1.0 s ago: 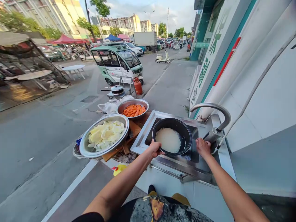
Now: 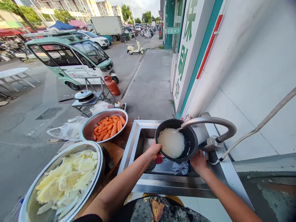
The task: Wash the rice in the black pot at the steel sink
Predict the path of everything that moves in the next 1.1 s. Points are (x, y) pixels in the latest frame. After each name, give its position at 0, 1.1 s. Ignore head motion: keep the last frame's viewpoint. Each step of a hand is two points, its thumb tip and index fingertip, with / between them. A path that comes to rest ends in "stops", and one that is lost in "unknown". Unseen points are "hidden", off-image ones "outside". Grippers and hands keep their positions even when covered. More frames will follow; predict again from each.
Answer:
right hand: (192, 156)/(190, 156) (166, 145)/(168, 139)

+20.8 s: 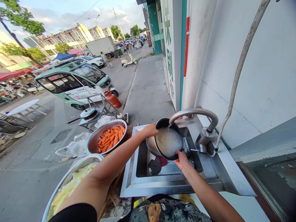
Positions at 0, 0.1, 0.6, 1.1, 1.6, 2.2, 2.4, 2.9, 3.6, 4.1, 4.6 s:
left hand: (155, 133)/(156, 130) (155, 133)/(156, 130) (155, 133)/(156, 129) (155, 132)/(157, 128) (156, 131)/(157, 127) (156, 131)/(157, 125) (156, 130)/(157, 125) (156, 130)/(157, 124) stops

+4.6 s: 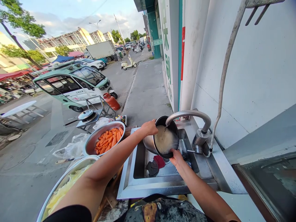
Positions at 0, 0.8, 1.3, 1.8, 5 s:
black pot of rice: (162, 137) (162, 139) (163, 149) (164, 152) (163, 149)
left hand: (154, 130)/(156, 124) (153, 132)/(155, 125) (149, 152)/(146, 140) (151, 164)/(150, 152) (153, 160)/(152, 150)

